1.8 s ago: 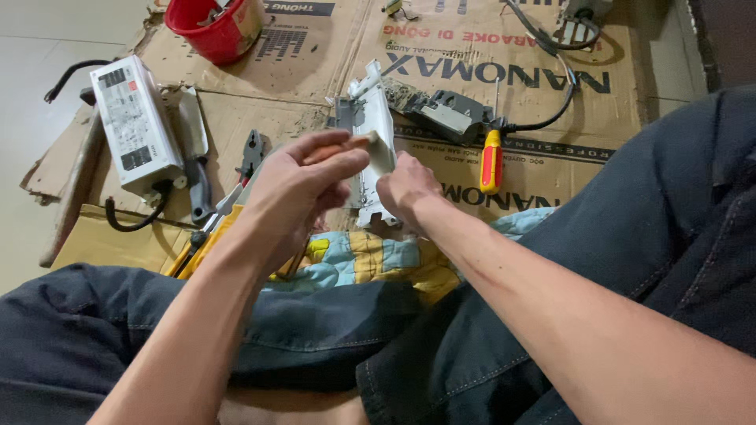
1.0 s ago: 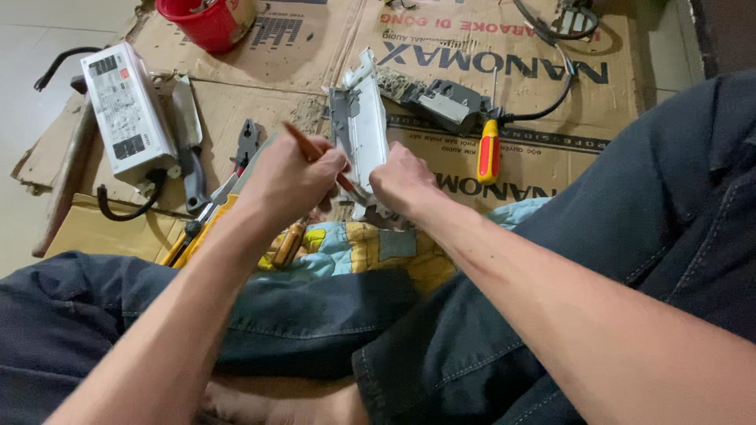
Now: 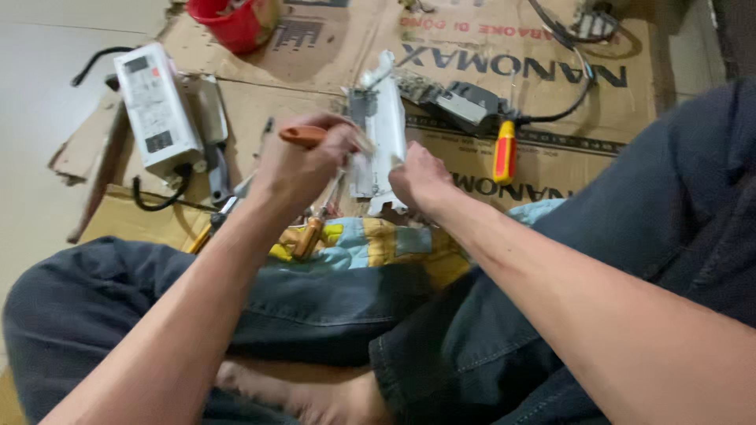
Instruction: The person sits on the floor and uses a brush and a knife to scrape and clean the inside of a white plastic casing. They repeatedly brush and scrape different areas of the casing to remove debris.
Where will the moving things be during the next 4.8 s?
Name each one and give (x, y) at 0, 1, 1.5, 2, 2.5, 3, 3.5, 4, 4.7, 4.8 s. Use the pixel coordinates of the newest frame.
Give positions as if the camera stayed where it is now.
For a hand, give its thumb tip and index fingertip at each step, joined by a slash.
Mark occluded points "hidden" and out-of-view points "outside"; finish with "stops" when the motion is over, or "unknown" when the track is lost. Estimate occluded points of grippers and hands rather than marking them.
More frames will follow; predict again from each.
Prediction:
white plastic casing: (377, 132) (379, 123) (373, 120) (359, 119) (347, 121) (345, 126) (332, 102) (346, 126) (349, 134) (350, 134)
paintbrush with orange handle: (328, 137) (283, 155) (262, 149) stops
knife with yellow handle: (264, 175) (264, 175) (264, 175) (264, 175) (235, 196) (237, 204) (293, 229) (251, 213) (319, 210) (314, 212)
left hand: (352, 137)/(363, 131) (304, 173)/(289, 129) (319, 211)/(310, 198) (330, 212)/(329, 223) (256, 202)/(251, 183) (277, 210)/(259, 221) (337, 213)/(338, 220) (307, 204)/(312, 198) (359, 189)/(365, 191) (361, 198)/(361, 199)
right hand: (399, 174)/(404, 159) (408, 171)/(411, 149) (403, 156)/(404, 143) (412, 129)/(408, 142) (408, 159)/(403, 139) (406, 150)/(409, 133) (402, 134)/(406, 125) (411, 151)/(410, 139) (408, 159)/(409, 145) (409, 160)/(409, 145)

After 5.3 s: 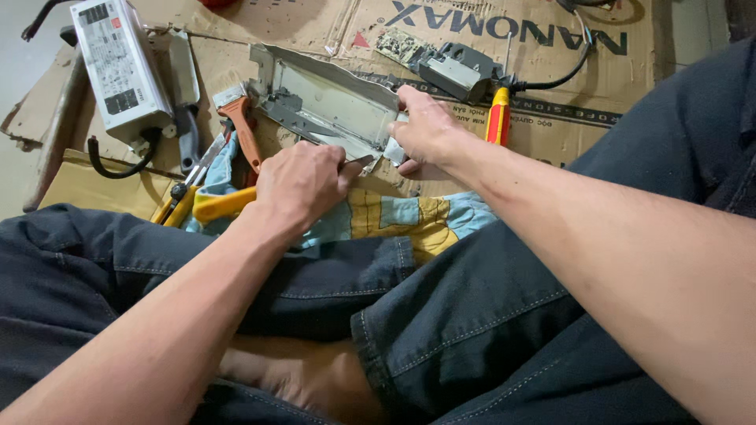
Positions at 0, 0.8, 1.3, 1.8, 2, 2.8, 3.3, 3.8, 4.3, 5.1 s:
knife with yellow handle: (283, 188) (287, 194) (289, 186) (274, 154) (275, 159) (279, 181) (278, 195) (284, 207) (288, 202) (283, 195)
left hand: (355, 164)/(339, 178) (361, 165)/(337, 179) (361, 170)/(340, 182) (344, 161)/(329, 167) (348, 170)/(331, 175) (340, 169)/(332, 180) (346, 171)/(329, 185) (344, 201)/(339, 215) (344, 181)/(336, 190) (343, 176)/(330, 188)

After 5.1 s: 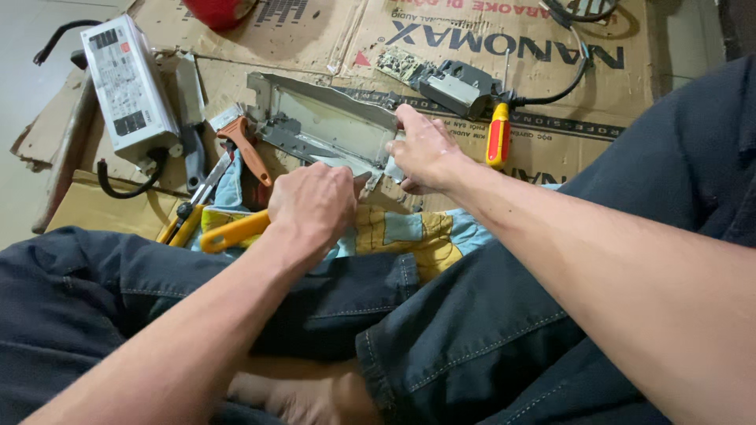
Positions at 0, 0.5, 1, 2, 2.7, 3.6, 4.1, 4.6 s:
knife with yellow handle: (287, 213) (285, 203) (281, 196) (287, 213) (287, 184) (293, 181) (304, 218) (279, 218)
left hand: (347, 192)/(334, 204) (348, 188)/(333, 200) (350, 182)/(336, 191) (356, 208)/(342, 212) (348, 180)/(340, 192) (358, 169)/(344, 177) (361, 190)/(346, 196) (345, 194)/(332, 202)

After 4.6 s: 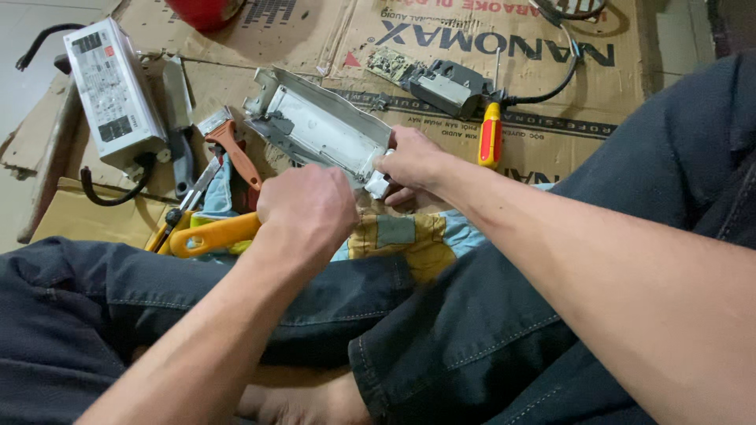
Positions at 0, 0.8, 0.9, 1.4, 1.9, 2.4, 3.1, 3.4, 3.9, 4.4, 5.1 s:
white plastic casing: (319, 130) (321, 134) (325, 135) (312, 134) (320, 172) (311, 177) (309, 181) (311, 181) (308, 181) (300, 182) (290, 177)
knife with yellow handle: (274, 222) (259, 204) (246, 201) (212, 172) (255, 211) (275, 199) (278, 196) (277, 192) (267, 190) (283, 185) (282, 208)
left hand: (340, 197)/(328, 205) (326, 183)/(317, 202) (324, 171)/(311, 188) (282, 131)/(276, 163) (326, 190)/(314, 200) (343, 176)/(332, 190) (347, 175)/(328, 189) (358, 185)/(338, 196) (342, 172)/(321, 188) (348, 170)/(333, 177) (342, 191)/(330, 201)
right hand: (380, 167)/(381, 149) (379, 168)/(377, 157) (389, 157)/(389, 150) (386, 125)/(396, 120) (398, 152)/(400, 141) (380, 162)/(389, 137) (374, 161)/(390, 135) (374, 162)/(391, 136) (377, 161)/(389, 135) (373, 165)/(388, 137) (366, 176)/(388, 151)

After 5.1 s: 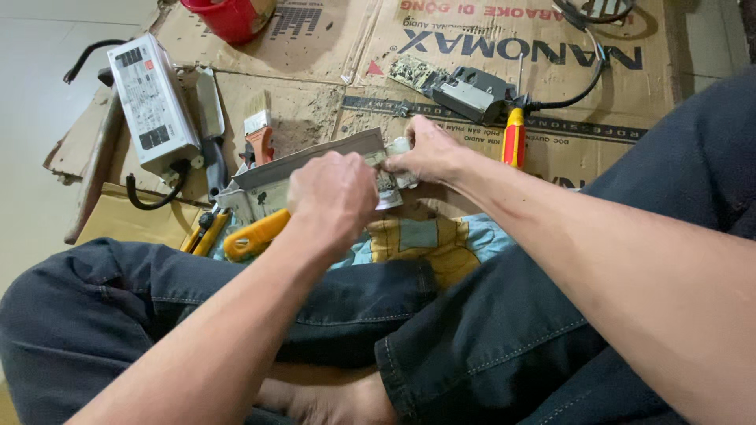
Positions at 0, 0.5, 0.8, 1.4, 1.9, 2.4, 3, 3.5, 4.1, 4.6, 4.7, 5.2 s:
white plastic casing: (310, 182) (306, 182) (307, 183) (310, 184) (308, 183) (310, 185) (307, 185) (307, 180) (307, 180) (333, 94) (349, 94) (350, 123)
knife with yellow handle: (302, 213) (299, 221) (295, 225) (294, 197) (299, 199) (296, 198) (309, 195) (316, 204) (312, 211) (300, 197) (299, 215) (281, 236)
left hand: (360, 195)/(349, 206) (350, 194)/(346, 207) (353, 194)/(342, 203) (346, 189)/(346, 187) (354, 194)/(351, 198) (355, 183)/(348, 196) (360, 174)/(355, 184) (370, 195)/(364, 203) (366, 191)/(361, 203) (390, 156)/(370, 176) (385, 174)/(369, 187) (352, 202)/(337, 217)
right hand: (383, 180)/(405, 156) (381, 177)/(406, 156) (382, 173)/(405, 153) (385, 159)/(398, 166) (387, 156)/(398, 161) (389, 158)/(396, 165) (390, 149)/(397, 156) (388, 147)/(396, 157) (388, 148)/(392, 158) (396, 136)/(406, 127) (392, 162)/(406, 140) (382, 187)/(386, 198)

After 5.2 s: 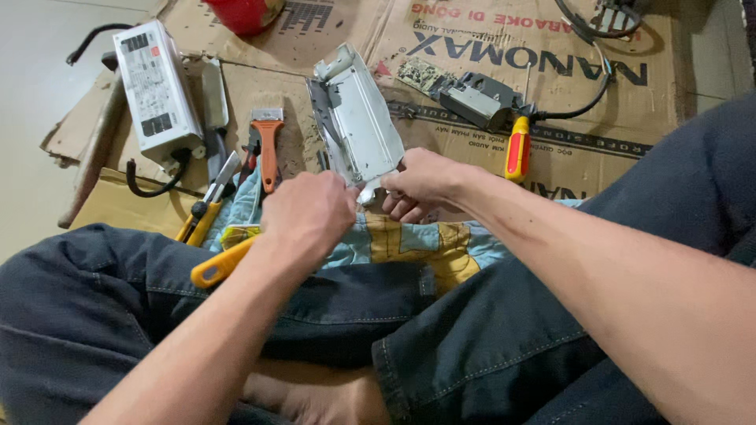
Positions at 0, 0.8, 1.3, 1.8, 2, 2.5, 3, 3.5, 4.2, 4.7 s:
white plastic casing: (354, 122) (343, 113) (345, 110) (343, 115) (337, 113) (330, 106) (320, 106) (328, 107) (338, 106) (357, 144)
knife with yellow handle: (279, 231) (288, 217) (282, 230) (273, 231) (278, 237) (273, 227) (284, 222) (288, 238) (287, 241) (258, 202)
left hand: (353, 201)/(337, 215) (328, 207)/(338, 210) (330, 215)/(335, 218) (327, 208)/(330, 214) (345, 197)/(337, 208) (339, 207)/(328, 216) (339, 213)/(336, 220) (372, 201)/(348, 207) (366, 201)/(348, 208) (331, 176)/(331, 186)
right hand: (383, 188)/(387, 199) (383, 185)/(398, 160) (377, 191)/(402, 164) (376, 191)/(398, 164) (380, 184)/(397, 161) (372, 191)/(391, 162) (375, 181)/(392, 159) (375, 181)/(390, 161) (374, 186)/(389, 167) (388, 205)/(420, 156)

